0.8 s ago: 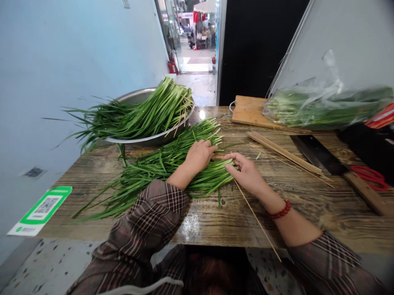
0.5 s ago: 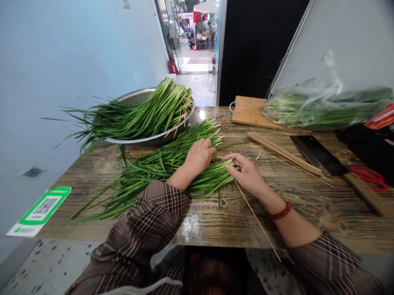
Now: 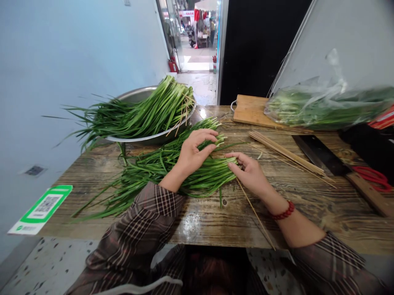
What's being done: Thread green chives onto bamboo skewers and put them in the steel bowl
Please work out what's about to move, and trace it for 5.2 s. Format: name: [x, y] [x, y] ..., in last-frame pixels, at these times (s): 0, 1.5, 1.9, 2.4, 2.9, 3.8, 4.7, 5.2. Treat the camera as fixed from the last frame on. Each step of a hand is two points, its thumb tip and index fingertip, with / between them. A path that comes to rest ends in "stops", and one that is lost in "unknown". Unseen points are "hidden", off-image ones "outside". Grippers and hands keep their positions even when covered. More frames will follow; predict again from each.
bamboo skewer: [251, 206] [251, 202] [251, 202] [251, 200] [252, 198] hidden hidden [250, 197]
bunch of green chives: [198, 179] [199, 179] [199, 179] [198, 179] [198, 181] [193, 177] [197, 179] [201, 188]
left hand: [215, 145]/[216, 143] [220, 155]/[220, 155] [221, 155]/[221, 157] [221, 157]/[222, 158] [227, 163]/[228, 163] [215, 146]/[208, 158] [221, 153]/[219, 160] [228, 164]/[229, 166]
right hand: [229, 165]/[224, 158] [230, 165]/[224, 158] [230, 165]/[225, 157] [229, 164]/[227, 150] [229, 162]/[229, 154] [230, 166]/[227, 171] [234, 159]/[232, 169] [231, 158]/[231, 164]

